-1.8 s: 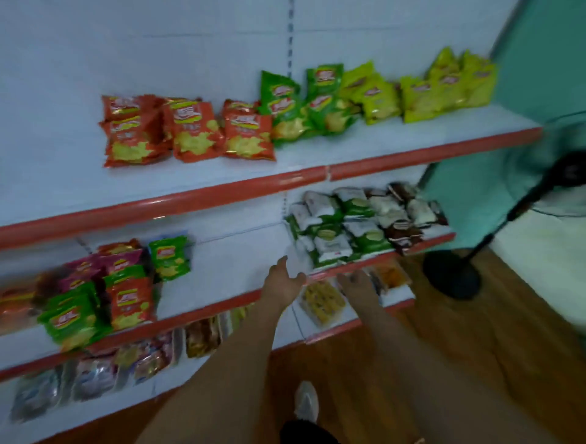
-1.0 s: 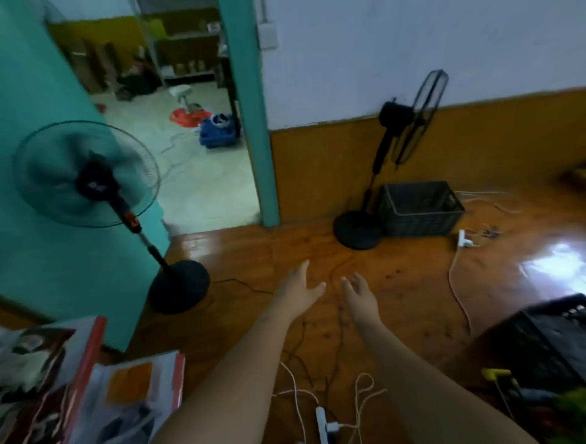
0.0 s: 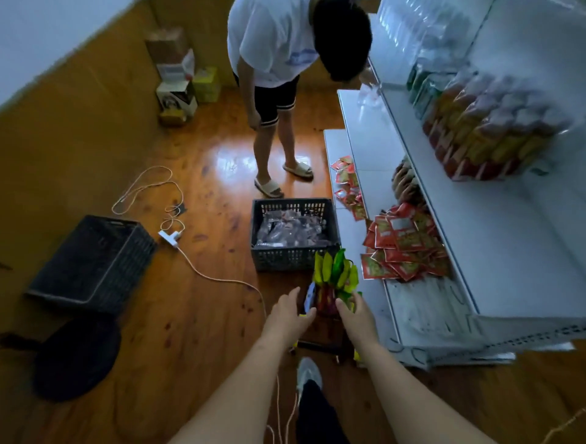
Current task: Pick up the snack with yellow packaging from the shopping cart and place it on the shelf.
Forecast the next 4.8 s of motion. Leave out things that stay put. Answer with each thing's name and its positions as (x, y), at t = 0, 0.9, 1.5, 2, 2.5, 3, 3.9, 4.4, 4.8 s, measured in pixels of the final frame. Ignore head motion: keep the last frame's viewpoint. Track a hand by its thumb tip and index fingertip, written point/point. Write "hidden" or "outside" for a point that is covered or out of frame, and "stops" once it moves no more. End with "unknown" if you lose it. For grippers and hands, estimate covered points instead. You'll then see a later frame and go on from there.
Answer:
yellow chip bags: (322, 267) (324, 266) (282, 283) outside hidden hidden hidden hidden hidden
left hand: (317, 308)/(298, 286) (316, 259)/(322, 270) (280, 283)/(269, 252) outside unknown
right hand: (336, 298)/(347, 289) (321, 274)/(332, 271) (288, 280)/(287, 278) outside unknown

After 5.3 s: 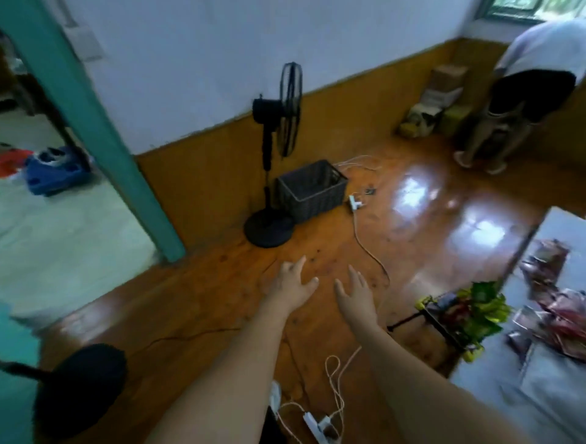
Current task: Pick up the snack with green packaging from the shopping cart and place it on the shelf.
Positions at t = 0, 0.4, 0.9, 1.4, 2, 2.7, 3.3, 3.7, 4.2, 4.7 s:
green and yellow chip bags: (484, 294) (484, 294) (484, 294) (491, 292) (503, 272) outside hidden hidden hidden hidden
left hand: (318, 276)/(304, 256) (420, 254)/(418, 237) (501, 274)/(498, 263) (490, 293)/(488, 288) (488, 267)/(489, 266) outside unknown
right hand: (335, 278)/(350, 265) (441, 285)/(462, 287) (503, 297)/(523, 311) (481, 299)/(501, 307) (495, 279)/(507, 281) outside unknown

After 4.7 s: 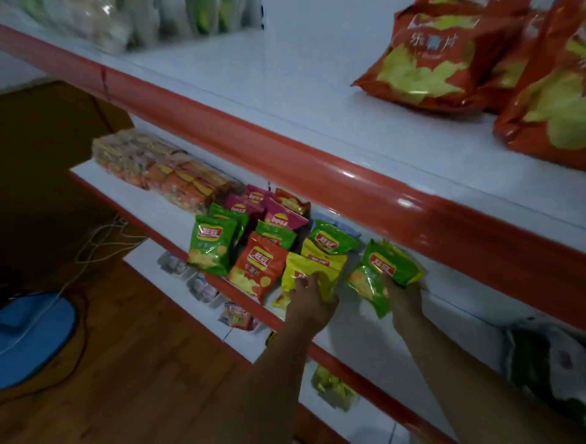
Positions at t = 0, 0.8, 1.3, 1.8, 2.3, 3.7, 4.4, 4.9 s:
green and yellow chip bags: (383, 275) (367, 268) stops
left hand: (336, 296)/(316, 273) outside unknown
right hand: (378, 275)/(388, 274) outside/(78, 401) unknown

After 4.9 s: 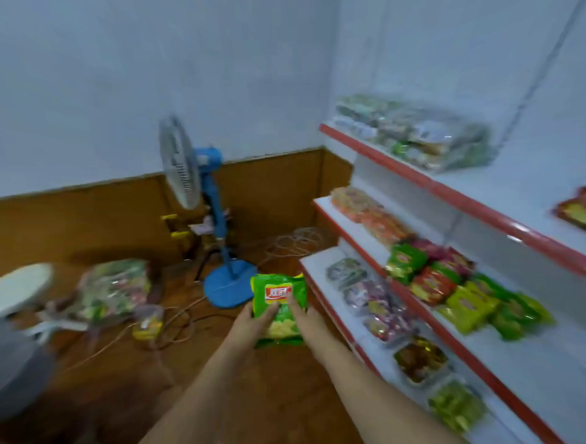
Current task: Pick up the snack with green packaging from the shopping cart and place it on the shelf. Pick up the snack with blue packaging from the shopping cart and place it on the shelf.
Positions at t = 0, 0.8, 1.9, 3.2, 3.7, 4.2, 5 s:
green and yellow chip bags: (279, 309) (525, 333) (485, 329) stops
left hand: (284, 303)/(278, 308) (499, 327)/(469, 320) (312, 273)/(290, 261) unknown
right hand: (283, 292)/(283, 303) (526, 331)/(526, 340) (342, 265)/(363, 259) unknown

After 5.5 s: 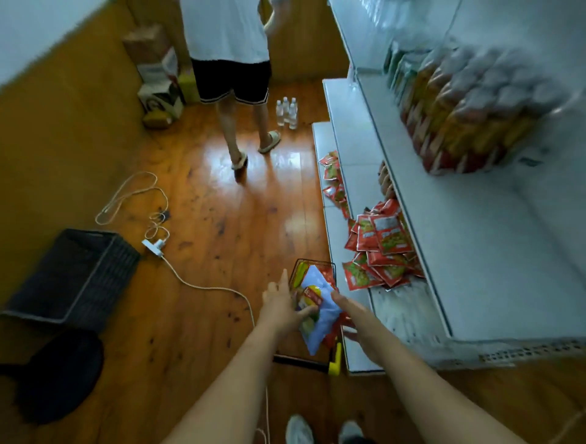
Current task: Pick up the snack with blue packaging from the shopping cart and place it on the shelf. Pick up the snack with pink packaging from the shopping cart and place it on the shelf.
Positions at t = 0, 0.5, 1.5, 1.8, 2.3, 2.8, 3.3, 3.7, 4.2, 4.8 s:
blue and red chip bags: (318, 307) outside hidden hidden hidden hidden hidden hidden hidden hidden
left hand: (318, 307)/(282, 269) outside unknown
right hand: (333, 296)/(328, 303) outside unknown

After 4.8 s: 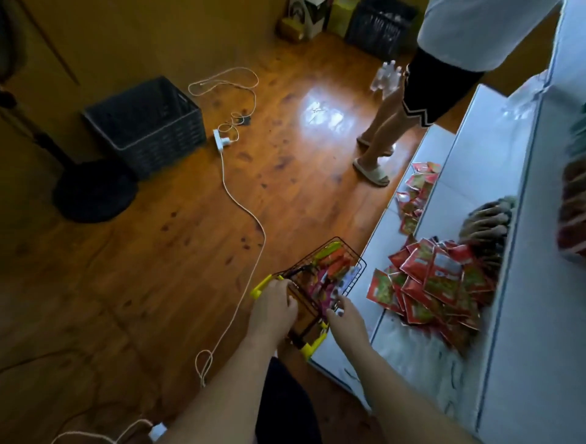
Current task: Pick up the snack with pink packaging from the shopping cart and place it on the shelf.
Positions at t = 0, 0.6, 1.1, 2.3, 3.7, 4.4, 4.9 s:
pink chip bags: (323, 293) (326, 282) (322, 281) hidden hidden hidden hidden
left hand: (292, 293)/(292, 279) (320, 287)/(314, 273) (319, 277)/(314, 270) unknown
right hand: (329, 309)/(333, 297) (322, 289)/(328, 297) (330, 281)/(329, 292) unknown

